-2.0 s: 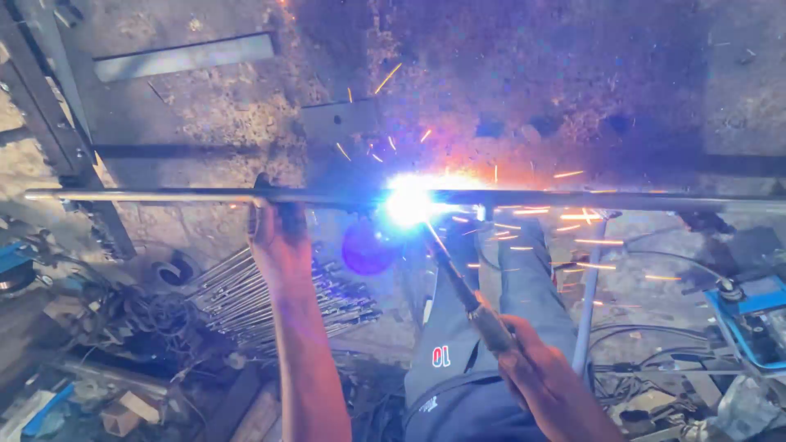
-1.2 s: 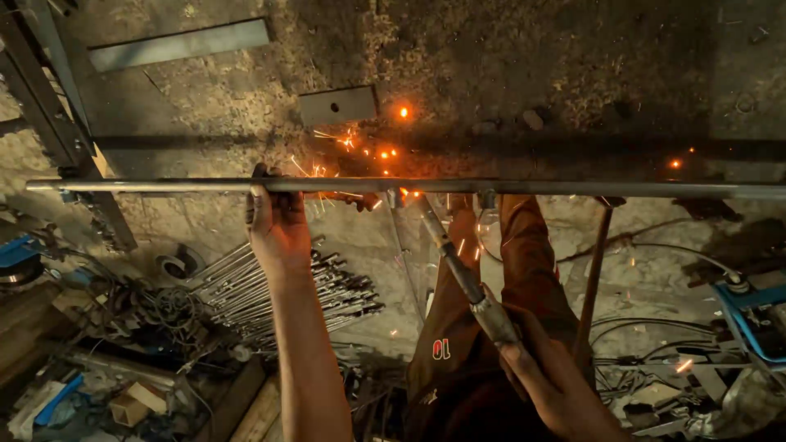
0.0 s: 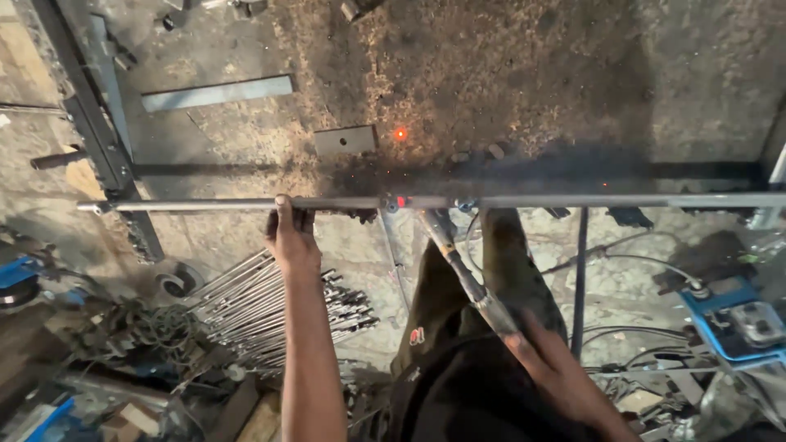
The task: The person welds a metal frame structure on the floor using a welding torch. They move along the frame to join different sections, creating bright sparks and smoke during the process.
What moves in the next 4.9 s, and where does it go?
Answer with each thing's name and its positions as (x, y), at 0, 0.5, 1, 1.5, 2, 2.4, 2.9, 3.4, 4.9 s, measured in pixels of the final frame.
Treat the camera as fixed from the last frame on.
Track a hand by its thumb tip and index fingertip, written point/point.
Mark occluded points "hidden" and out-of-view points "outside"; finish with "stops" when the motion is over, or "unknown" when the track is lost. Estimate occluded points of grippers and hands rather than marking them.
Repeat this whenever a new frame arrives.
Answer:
welding torch: (489, 307) (474, 302) (473, 304) (473, 307) (485, 307) (482, 317) (501, 310) (495, 304) (496, 313)
long steel rod with nuts: (432, 201) (381, 283) (380, 296) (383, 297) (363, 310) (345, 353) (372, 408) outside outside
left hand: (280, 202)/(284, 202) (283, 211)/(284, 207) (281, 211)/(285, 204) (279, 214)/(285, 208) (280, 214)/(284, 210) (285, 209)/(288, 207) (297, 208)/(301, 203) (290, 217)/(295, 211) (289, 224)/(292, 220)
right hand: (514, 339)/(521, 313) (491, 332)/(494, 310) (489, 332)/(483, 316) (492, 335)/(483, 315) (503, 335)/(499, 329) (504, 346)/(512, 320) (517, 338)/(503, 313) (517, 329)/(505, 323) (515, 335)/(503, 312)

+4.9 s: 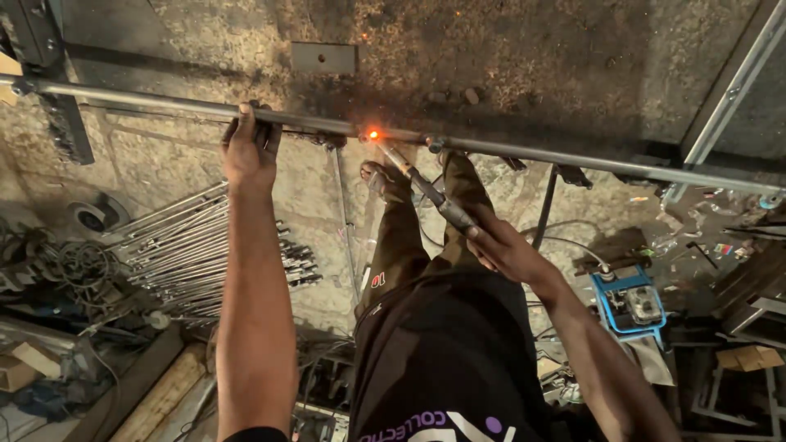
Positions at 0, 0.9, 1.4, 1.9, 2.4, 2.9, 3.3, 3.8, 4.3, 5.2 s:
welding torch: (452, 212) (478, 201) (439, 177) (391, 169) (338, 113) (310, 119) (297, 120) stops
long steel rod with nuts: (405, 136) (292, 232) stops
left hand: (244, 109)/(247, 107) (258, 115)/(275, 117) (368, 248)/(380, 256) (342, 232)/(354, 226) (351, 192)/(321, 160) (354, 175)/(310, 138) (346, 176)/(297, 140) (351, 175)/(300, 140) (346, 175)/(286, 141) (347, 179)/(295, 143)
right hand: (469, 229)/(457, 215) (495, 229)/(492, 200) (466, 209)/(467, 193) (416, 194)/(418, 192) (368, 125)/(388, 141) (342, 121)/(332, 133) (330, 120)/(331, 140) (331, 122)/(335, 142) (329, 122)/(323, 128) (330, 124)/(339, 144)

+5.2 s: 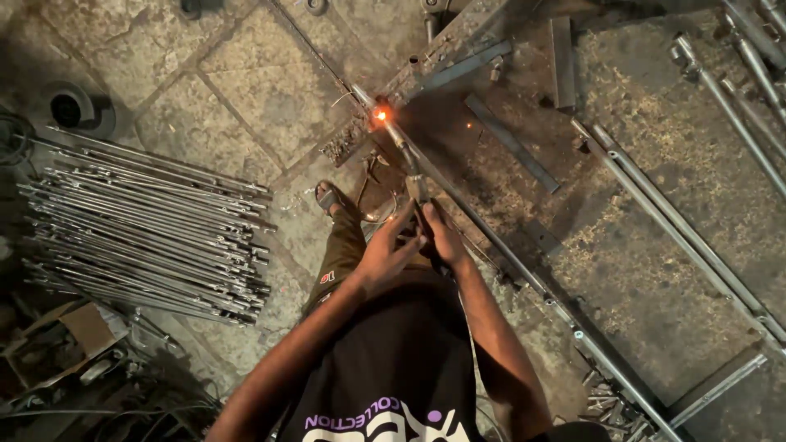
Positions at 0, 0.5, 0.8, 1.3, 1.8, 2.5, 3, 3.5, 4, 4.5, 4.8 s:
welding torch: (418, 189) (422, 189) (421, 190) (418, 191) (415, 187) (413, 191) (410, 193) (501, 229) (342, 223) (334, 164) (355, 171)
left hand: (422, 241)/(410, 198) (427, 243)/(414, 198) (425, 244)/(412, 200) (422, 244)/(411, 198) (418, 241)/(407, 196) (414, 244)/(403, 199) (410, 243)/(401, 206) (341, 242)/(345, 232) (261, 157)/(273, 153) (308, 136)/(322, 137) (336, 155)/(349, 155)
right hand: (428, 204)/(416, 215) (432, 206)/(419, 211) (431, 207)/(419, 214) (428, 207)/(414, 216) (424, 203)/(412, 218) (420, 206)/(409, 213) (416, 208)/(409, 204) (496, 242)/(492, 231) (340, 250)/(358, 235) (318, 184)/(338, 171) (336, 182)/(359, 183)

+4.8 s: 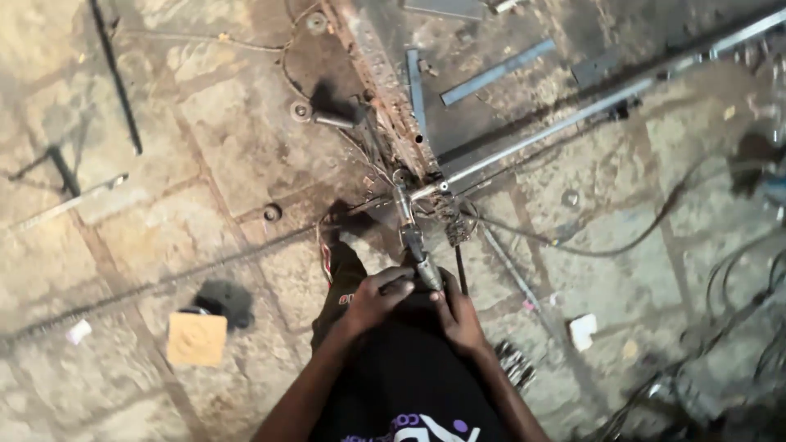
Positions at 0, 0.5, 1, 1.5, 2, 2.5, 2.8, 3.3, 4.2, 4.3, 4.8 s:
welding torch: (426, 270) (432, 232) (445, 216) (443, 209) (443, 209) (449, 210) (449, 205) (447, 205) (447, 207) stops
left hand: (409, 288)/(411, 273) (411, 240)/(422, 223) (425, 223)/(438, 211) (426, 217)/(434, 208) (428, 211)/(436, 205) (431, 213)/(441, 207) (432, 208)/(442, 202) (433, 203)/(440, 200) (433, 207)/(442, 204) stops
right hand: (434, 291)/(438, 267) (423, 248)/(431, 248) (433, 227)/(437, 232) (431, 218)/(424, 226) (428, 223)/(426, 229) (436, 220)/(428, 228) (435, 218)/(428, 226) (434, 219)/(428, 229) stops

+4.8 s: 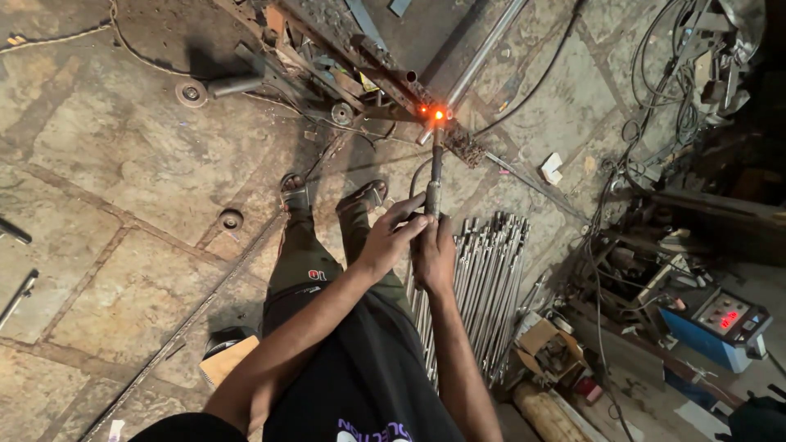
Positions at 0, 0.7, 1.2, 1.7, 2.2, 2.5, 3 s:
welding torch: (434, 196) (434, 197) (435, 202) (441, 202) (448, 210) stops
left hand: (423, 220)/(423, 198) (423, 221)/(426, 198) (425, 227)/(426, 202) (429, 226)/(430, 202) (437, 235)/(439, 211) stops
right hand: (431, 217)/(426, 226) (432, 217)/(425, 223) (435, 222)/(427, 230) (440, 222)/(431, 232) (446, 230)/(437, 236) stops

